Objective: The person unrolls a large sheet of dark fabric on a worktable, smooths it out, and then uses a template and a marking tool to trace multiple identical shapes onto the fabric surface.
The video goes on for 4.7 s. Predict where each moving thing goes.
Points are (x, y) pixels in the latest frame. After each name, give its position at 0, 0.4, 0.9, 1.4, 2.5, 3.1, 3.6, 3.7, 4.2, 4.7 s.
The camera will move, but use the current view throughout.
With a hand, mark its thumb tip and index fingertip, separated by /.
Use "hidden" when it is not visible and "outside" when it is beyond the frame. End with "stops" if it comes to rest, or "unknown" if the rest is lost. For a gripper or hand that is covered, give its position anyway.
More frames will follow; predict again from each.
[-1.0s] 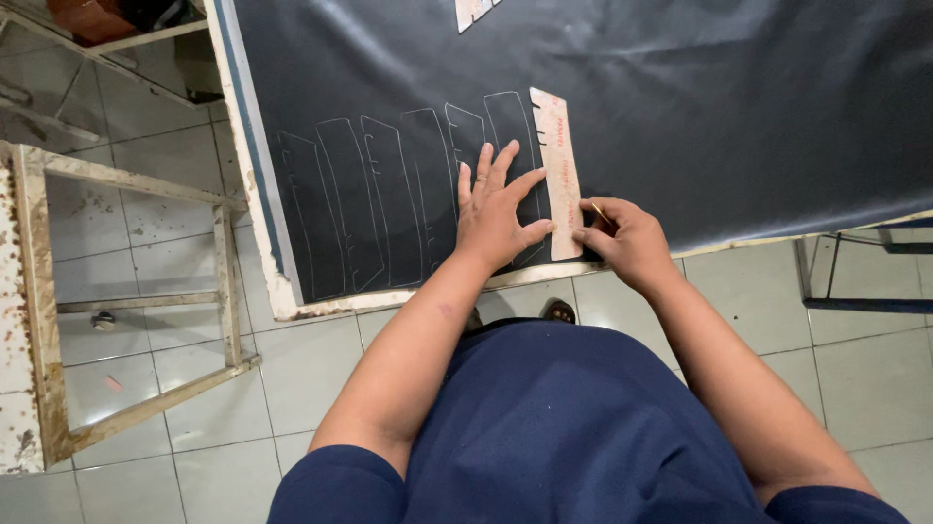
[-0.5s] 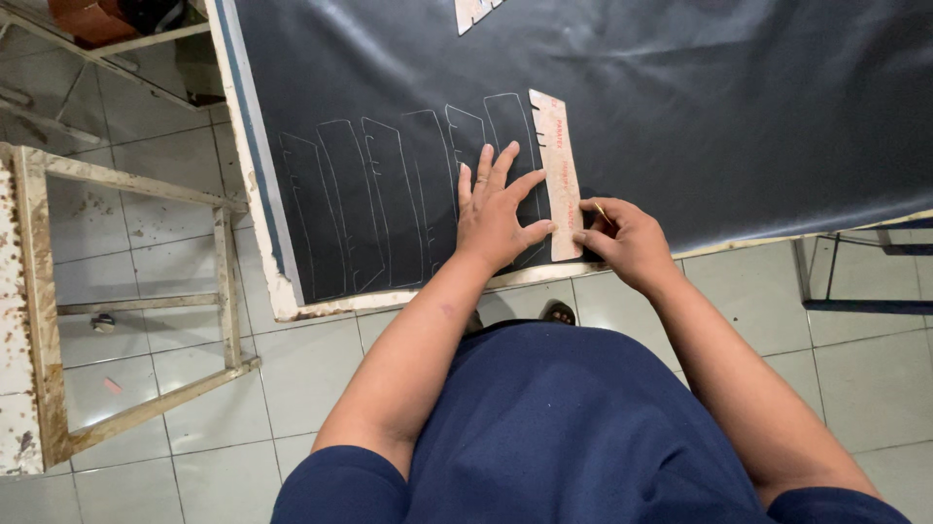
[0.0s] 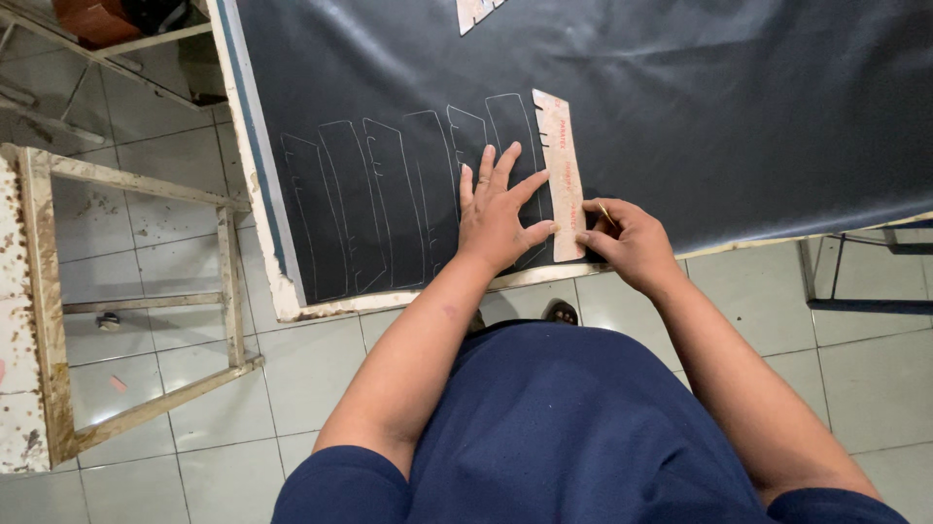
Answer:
thin gold marking pen: (605, 215) (607, 217) (605, 217) (604, 217) (551, 156) (551, 126) (554, 115) (551, 111) (549, 92) (548, 86)
left hand: (553, 230)/(546, 174) (554, 229)/(548, 175) (553, 228)/(548, 174) (555, 228)/(548, 173) (571, 228)/(565, 213) (561, 206)/(566, 186) (562, 207)/(567, 189) (564, 208)/(567, 191) (557, 209)/(569, 193) (561, 213)/(568, 199)
right hand: (581, 235)/(586, 207) (582, 236)/(587, 207) (582, 237)/(588, 207) (583, 236)/(587, 206) (546, 161)/(551, 157) (548, 126)/(551, 125) (551, 116)/(553, 115) (550, 114)/(552, 113) (549, 99)/(553, 97) (546, 88)/(549, 87)

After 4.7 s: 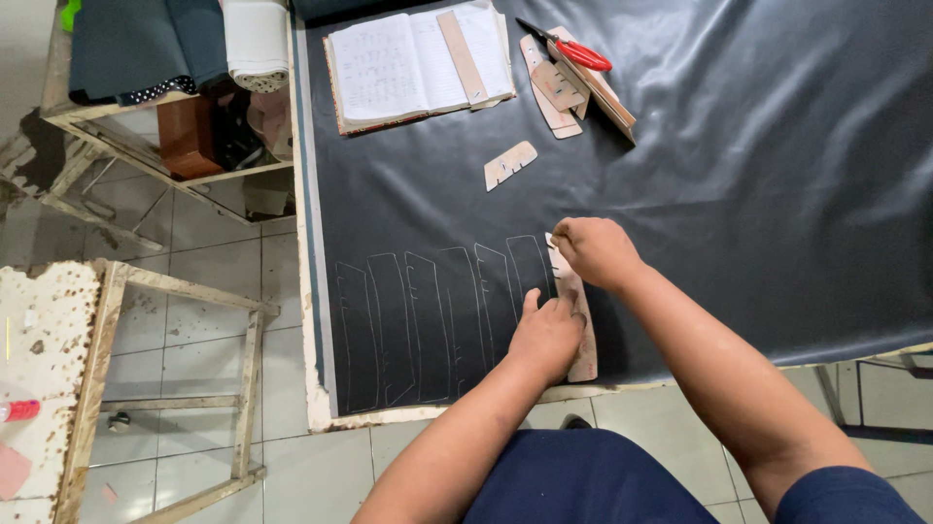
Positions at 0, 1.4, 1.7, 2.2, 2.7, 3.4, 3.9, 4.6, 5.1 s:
long notched cardboard template: (574, 304) (574, 303) (573, 303) (574, 305) (571, 300) (563, 299) (655, 348) (602, 287) (601, 291)
thin gold marking pen: (555, 236) (594, 312) (606, 368) (592, 382) hidden hidden hidden hidden hidden
left hand: (571, 338)/(576, 325) (568, 349)/(577, 307) (567, 352)/(574, 307) (567, 349)/(575, 307) (558, 314)/(570, 310) (553, 318)/(542, 309) (600, 331)/(612, 322) (596, 357)/(590, 301) (594, 359)/(589, 304)
right hand: (554, 238)/(557, 236) (595, 312)/(595, 309) (608, 370)/(608, 364) (594, 388)/(592, 381) (573, 350)/(572, 346) (607, 330)/(587, 329) (669, 329)/(651, 345) (616, 320)/(623, 309) (623, 352)/(617, 319)

